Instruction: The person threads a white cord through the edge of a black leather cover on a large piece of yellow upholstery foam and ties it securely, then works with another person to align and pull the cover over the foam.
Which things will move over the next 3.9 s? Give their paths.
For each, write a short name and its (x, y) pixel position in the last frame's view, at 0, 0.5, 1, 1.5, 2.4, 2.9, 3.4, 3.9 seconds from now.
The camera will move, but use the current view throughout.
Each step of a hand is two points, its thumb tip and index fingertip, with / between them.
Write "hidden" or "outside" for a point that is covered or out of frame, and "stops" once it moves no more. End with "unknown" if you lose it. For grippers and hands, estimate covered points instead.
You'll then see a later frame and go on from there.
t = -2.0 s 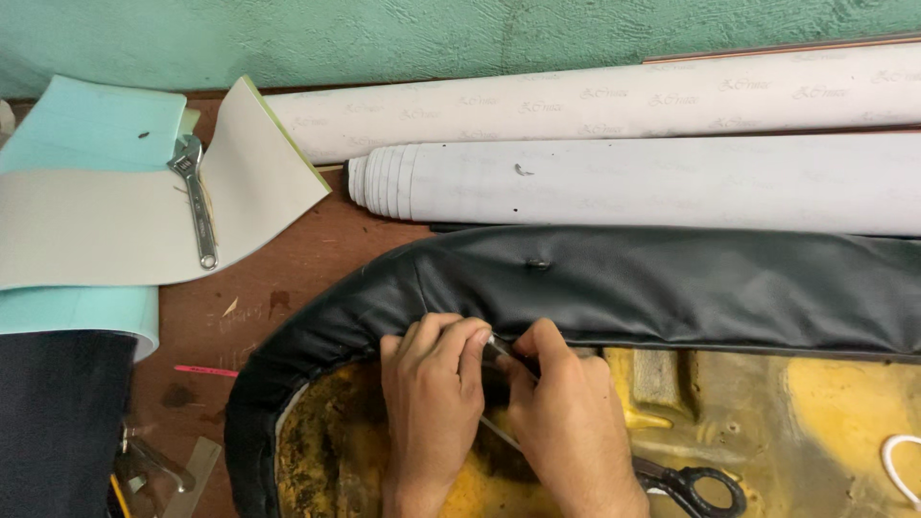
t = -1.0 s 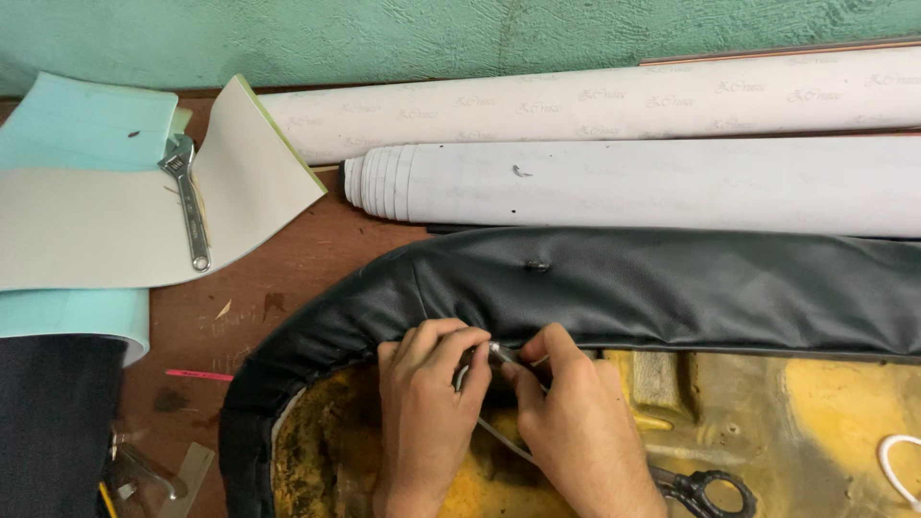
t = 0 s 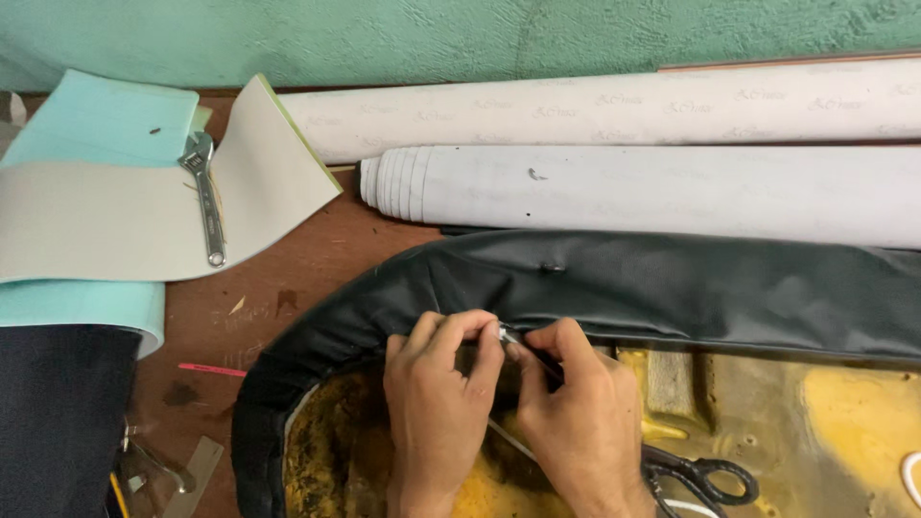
black-handled scissors: (655, 459) (642, 459) (631, 463) (629, 480) (641, 479) (669, 445) (656, 441) (648, 482)
right hand: (525, 352)/(538, 346) (529, 353)/(539, 349) (522, 347)/(559, 370) (522, 355)/(559, 377) (524, 363)/(550, 379) (526, 369)/(548, 373) (522, 353)/(561, 365) (519, 362)/(546, 361)

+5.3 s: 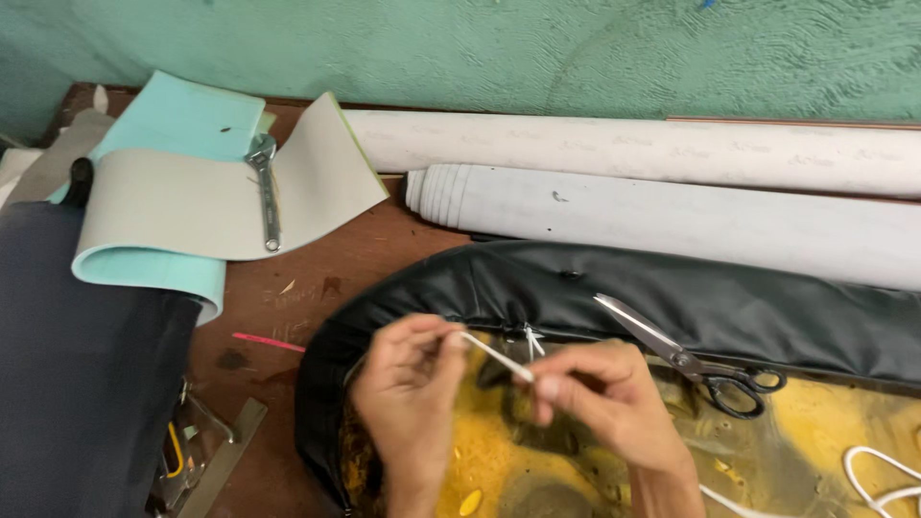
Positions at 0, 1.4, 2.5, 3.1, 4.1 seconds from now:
white cord: (499, 357) (752, 489) (760, 492) (737, 489) (770, 500)
left hand: (462, 343)/(446, 324) (504, 389)/(494, 376) (505, 390)/(497, 371) (507, 399)/(501, 384) (496, 424)/(496, 401)
right hand: (534, 385)/(521, 383) (528, 383)/(523, 379) (528, 380)/(522, 374) (538, 383)/(536, 376) (560, 370)/(561, 350)

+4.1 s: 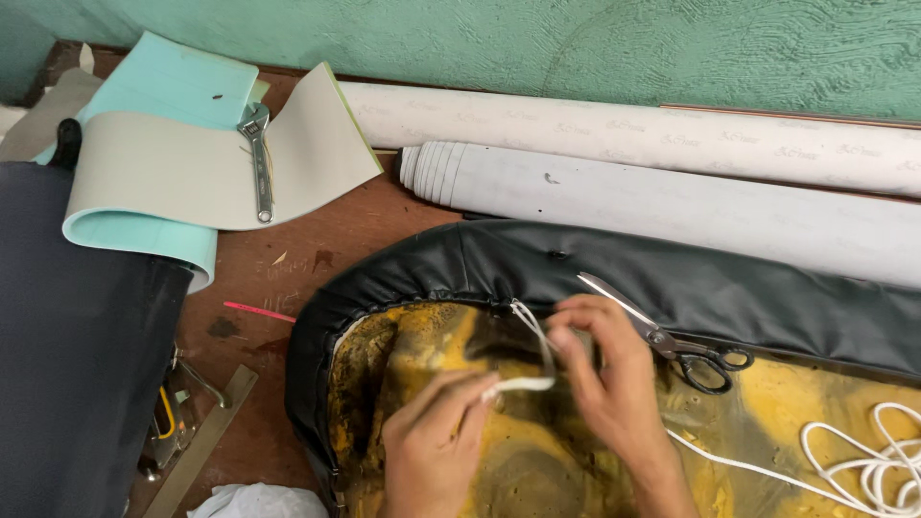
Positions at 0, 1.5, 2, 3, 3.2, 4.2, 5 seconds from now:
white cord: (734, 463) (729, 454) (735, 464) (748, 481) (743, 490) outside outside
black-handled scissors: (662, 340) (662, 340) (662, 340) (615, 331) (600, 377) (505, 500) outside
left hand: (487, 390)/(488, 369) (507, 372)/(520, 374) (515, 377)/(520, 362) (511, 353)/(523, 361) (510, 357)/(522, 363) outside outside
right hand: (550, 343)/(552, 325) (530, 387)/(519, 393) (538, 451)/(543, 447) (602, 338)/(604, 315) (528, 347)/(540, 319) (473, 507)/(480, 484) outside

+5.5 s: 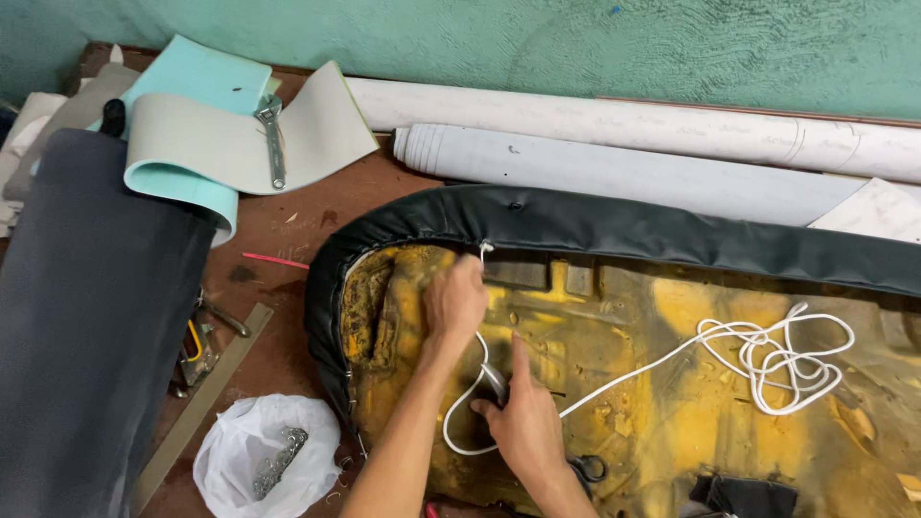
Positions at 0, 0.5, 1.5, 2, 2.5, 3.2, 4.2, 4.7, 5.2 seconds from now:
white cord: (673, 353) (671, 348) (605, 376) (617, 370) (607, 359) (446, 327) (480, 313) (499, 302) (482, 304)
black-handled scissors: (502, 388) (504, 366) (500, 367) (491, 300) (481, 295) (510, 308) (569, 281) (597, 268) (518, 346)
left hand: (472, 268)/(477, 272) (471, 306)/(481, 279) (462, 332)/(459, 326) (459, 330)/(457, 336) (450, 359)/(449, 367) (400, 351)/(403, 351) (432, 346)/(431, 340) (439, 347)/(436, 333) (451, 333)/(450, 323)
right hand: (480, 408)/(516, 339) (484, 389)/(508, 331) (468, 393)/(494, 338) (464, 302)/(468, 309) (456, 296)/(470, 308) (485, 313)/(478, 283) (539, 298)/(542, 288) (565, 278)/(564, 275) (476, 352)/(460, 339)

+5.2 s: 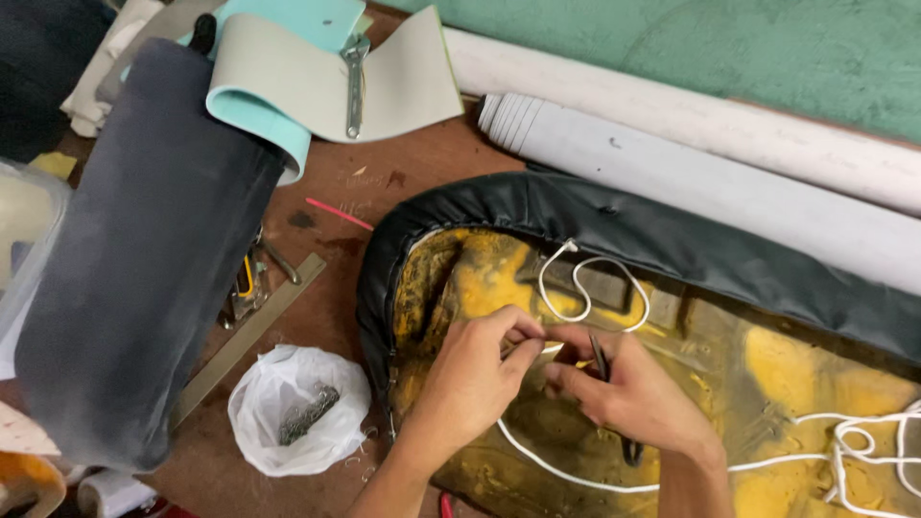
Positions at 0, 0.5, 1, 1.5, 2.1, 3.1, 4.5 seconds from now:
white cord: (576, 317) (573, 305) (574, 312) (583, 307) (579, 290) (583, 293) (587, 292)
black-handled scissors: (604, 371) (597, 359) (651, 302) (667, 290) (665, 270) (647, 301) (591, 351)
left hand: (539, 345)/(538, 332) (548, 346)/(546, 334) (523, 358)/(518, 331) (511, 349)/(508, 325) (501, 337)/(500, 317) (512, 325)/(510, 309) (517, 336)/(518, 320)
right hand: (555, 366)/(538, 346) (569, 363)/(554, 322) (618, 310)/(620, 301) (642, 287)/(647, 292) (626, 280)/(625, 260) (611, 309)/(611, 274) (570, 357)/(563, 324)

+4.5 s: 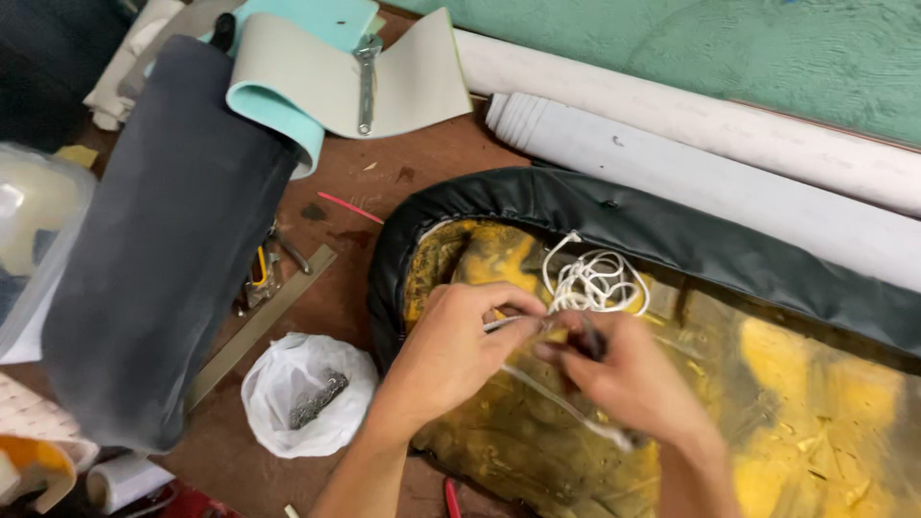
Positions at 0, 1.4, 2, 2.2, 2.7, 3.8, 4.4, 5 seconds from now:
black-handled scissors: (594, 342) (536, 319) (535, 328) (593, 383) (556, 359) (572, 372) (533, 348) (521, 338)
left hand: (528, 321)/(528, 306) (488, 302)/(476, 299) (483, 315)/(473, 310) (463, 312)/(461, 309) (446, 310)/(443, 301) (450, 313)/(446, 309) (455, 319)/(459, 306) (457, 327)/(452, 308)
right hand: (575, 348)/(568, 316) (508, 309)/(508, 314) (502, 319)/(504, 317) (495, 320)/(503, 308) (465, 312)/(470, 298) (473, 317)/(486, 305) (480, 331)/(487, 327) (483, 326)/(493, 319)

